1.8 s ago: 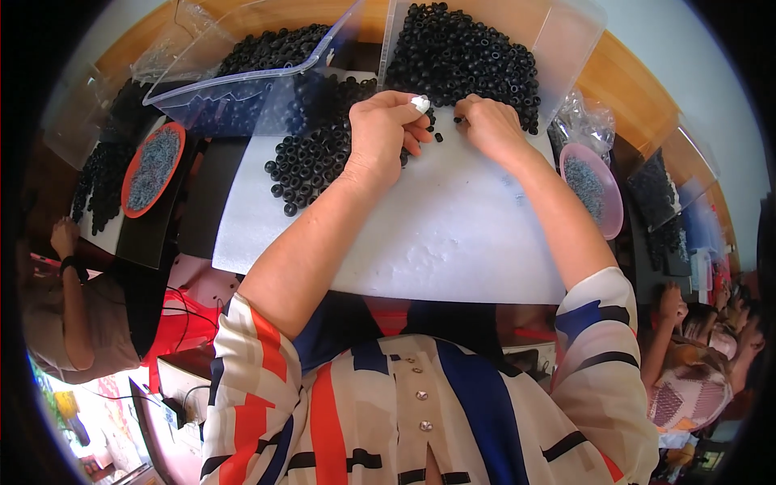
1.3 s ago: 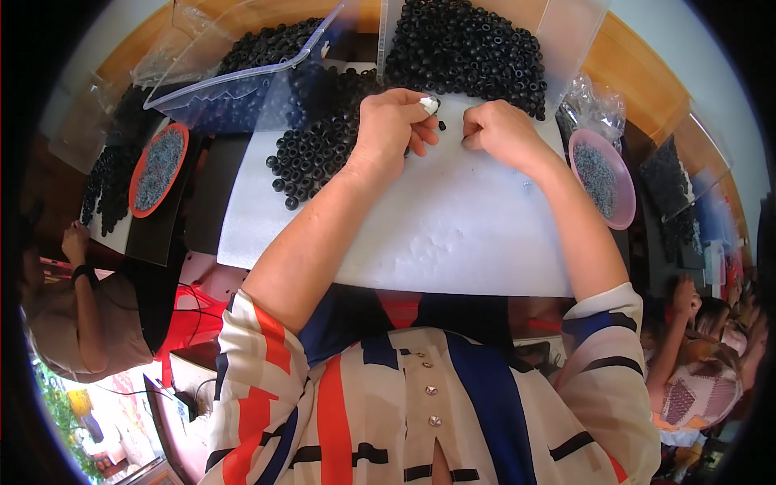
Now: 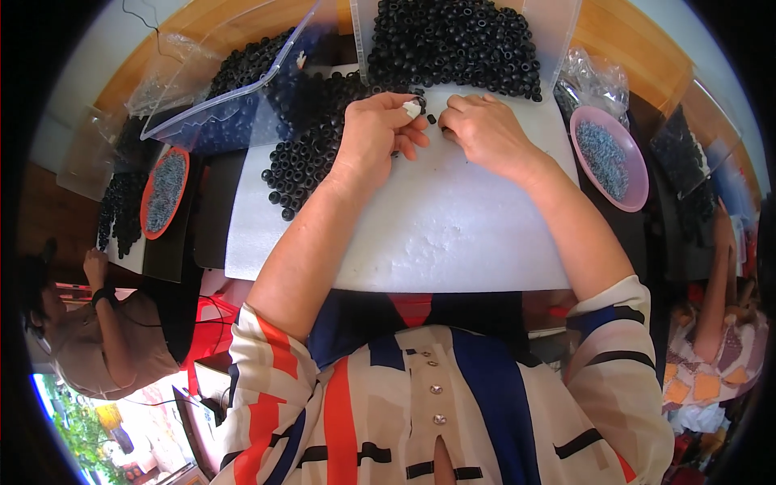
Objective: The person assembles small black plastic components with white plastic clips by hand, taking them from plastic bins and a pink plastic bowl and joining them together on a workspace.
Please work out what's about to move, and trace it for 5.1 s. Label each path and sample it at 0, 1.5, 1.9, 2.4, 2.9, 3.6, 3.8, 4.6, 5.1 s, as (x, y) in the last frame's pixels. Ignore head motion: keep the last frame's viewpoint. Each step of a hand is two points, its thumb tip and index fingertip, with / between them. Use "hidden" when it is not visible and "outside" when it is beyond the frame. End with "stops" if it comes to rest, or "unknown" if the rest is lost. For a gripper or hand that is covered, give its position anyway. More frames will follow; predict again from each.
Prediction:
small black plastic ring: (420, 103) (437, 112) (436, 112) (436, 116) (436, 115) (433, 115) (437, 117) (444, 124) (451, 135)
tiny metal clip: hidden (436, 104) (437, 105) (438, 107) (438, 106) (436, 107) (440, 111) (451, 124) hidden
left hand: (413, 105)/(420, 107) (428, 116)/(436, 112) (431, 117)/(431, 111) (432, 119)/(431, 112) (427, 117)/(436, 114) (426, 117)/(433, 114) (427, 116)/(436, 116) (436, 126)/(443, 136) (441, 127)/(443, 143)
right hand: (452, 133)/(450, 128) (443, 100)/(442, 109) (444, 102)/(446, 107) (447, 104)/(453, 109) (447, 106)/(447, 108) (442, 123)/(448, 115) (439, 126)/(450, 114) (439, 135)/(453, 121) (434, 144)/(454, 135)

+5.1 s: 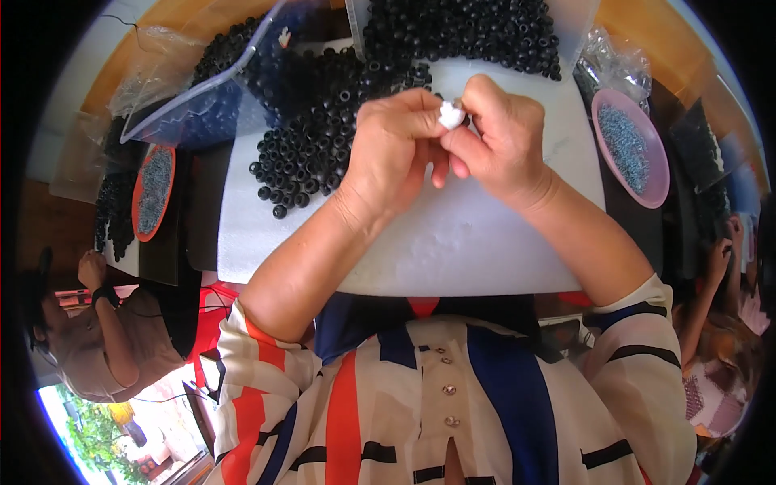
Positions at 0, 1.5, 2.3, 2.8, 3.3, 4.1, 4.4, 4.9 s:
left hand: (454, 108)/(455, 127) (501, 177)/(508, 117) (504, 238)/(500, 181) (495, 215)/(488, 174) (479, 214)/(496, 181) (389, 148)/(405, 134) (392, 119)/(397, 110) (469, 133)/(462, 124)
right hand: (445, 127)/(468, 118) (628, 75)/(637, 85) (576, 70)/(579, 70) (544, 95)/(532, 96) (509, 138)/(507, 136) (521, 150)/(527, 143) (516, 146)/(524, 140) (520, 131)/(522, 128)

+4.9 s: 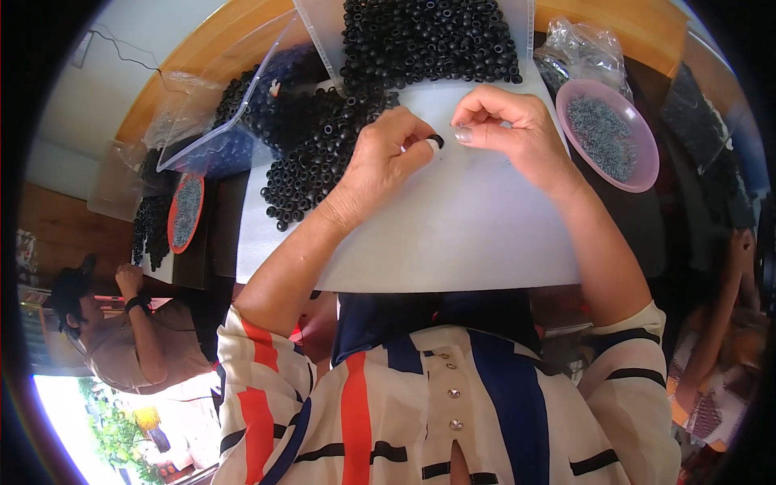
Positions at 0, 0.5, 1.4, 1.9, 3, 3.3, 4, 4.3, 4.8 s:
small black plastic ring: (436, 141) (439, 144) (450, 151) hidden (404, 120) (410, 123) stops
left hand: (428, 147)/(424, 139) (424, 145)/(438, 146) (439, 147)/(452, 151) (470, 194)/(471, 198) (393, 120)/(403, 125) (402, 127)/(411, 126) (412, 130)/(416, 132) (409, 134)/(413, 136) (408, 129)/(411, 130)
right hand: (464, 135)/(467, 132) (454, 146)/(453, 139) (457, 161)/(457, 149) (463, 116)/(459, 109) (441, 123)/(443, 120) (442, 121)/(440, 118) (419, 116)/(420, 117) (417, 117)/(416, 119) (417, 109)/(414, 112)

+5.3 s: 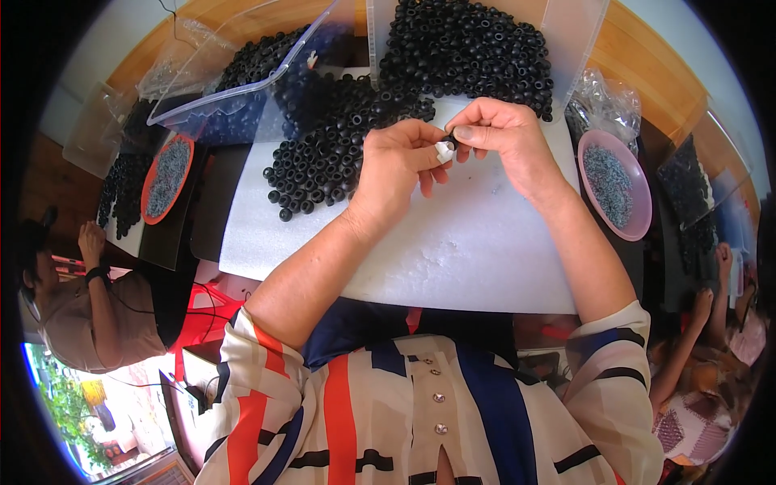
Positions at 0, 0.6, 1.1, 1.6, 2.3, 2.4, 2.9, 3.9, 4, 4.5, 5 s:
small black plastic ring: (450, 143) (448, 140) (448, 146) (450, 146) (446, 142) (447, 142) (446, 144) (456, 158) stops
tiny metal clip: (451, 132) (452, 131) (452, 139) (454, 137) (451, 134) (450, 134) (449, 133) (458, 152) (457, 156) hidden hidden
left hand: (447, 148)/(446, 146) (445, 145)/(443, 145) (445, 153)/(440, 152) (445, 148)/(444, 151) (444, 146)/(444, 148) (441, 145)/(445, 148) (437, 141)/(442, 143) (450, 156)/(452, 166) (449, 159)/(451, 168) (448, 155)/(450, 167) (440, 152)/(440, 150)
right hand: (459, 130)/(454, 132) (462, 134)/(460, 133) (463, 141)/(460, 141) (464, 136)/(463, 133) (460, 138)/(468, 137) (461, 138)/(464, 139) (446, 154)/(457, 137) (449, 159)/(467, 154) (447, 161)/(467, 158) (442, 162)/(468, 159) (457, 195)/(463, 177)

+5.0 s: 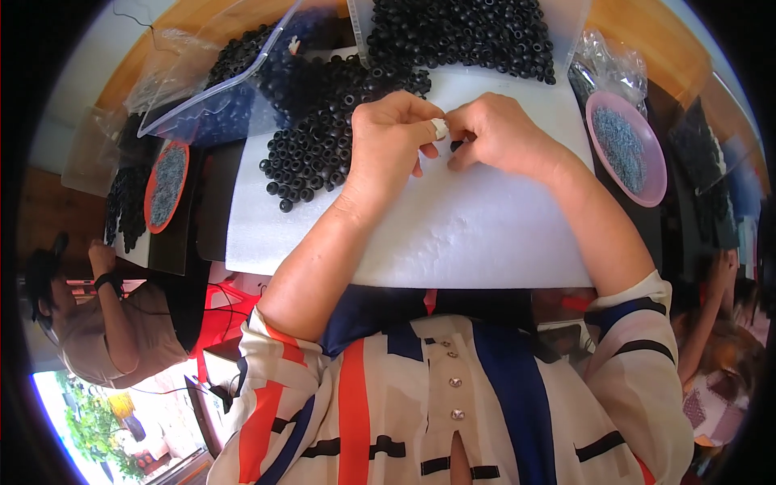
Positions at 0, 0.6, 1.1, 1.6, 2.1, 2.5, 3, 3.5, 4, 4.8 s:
left hand: (440, 123)/(440, 122) (448, 134)/(449, 130) (445, 136)/(444, 136) (448, 130)/(447, 132) (444, 128)/(446, 126) (446, 127)/(446, 127) (448, 127)/(445, 128) (446, 128)/(445, 128) (444, 133)/(445, 131) (456, 139)/(460, 120)
right hand: (463, 167)/(467, 147) (462, 156)/(476, 142) (471, 148)/(476, 142) (461, 140)/(471, 138) (455, 128)/(464, 131) (468, 130)/(462, 132) (469, 131)/(461, 132) (470, 130)/(461, 131) (463, 135)/(459, 136) (489, 91)/(491, 88)

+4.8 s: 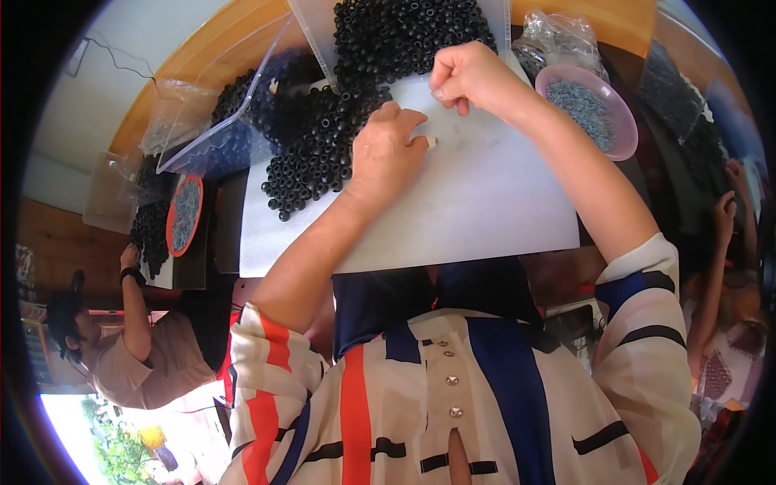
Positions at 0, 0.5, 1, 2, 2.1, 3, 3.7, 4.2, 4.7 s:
small black plastic ring: hidden hidden hidden hidden hidden hidden hidden (393, 145) (414, 145)
left hand: (420, 140)/(422, 124) (408, 131)/(408, 120) (242, 98)/(243, 87) (293, 195)/(294, 182) (294, 192)/(293, 179) (356, 142)/(363, 136) (382, 149)/(386, 141) (377, 149)/(391, 138) (401, 153)/(414, 141)
right hand: (436, 92)/(437, 89) (456, 122)/(459, 118) (465, 130)/(466, 128) (464, 126)/(461, 128) (465, 126)/(462, 128) (473, 124)/(464, 124) (462, 120)/(458, 117) (455, 112)/(459, 110) (457, 110)/(463, 108)

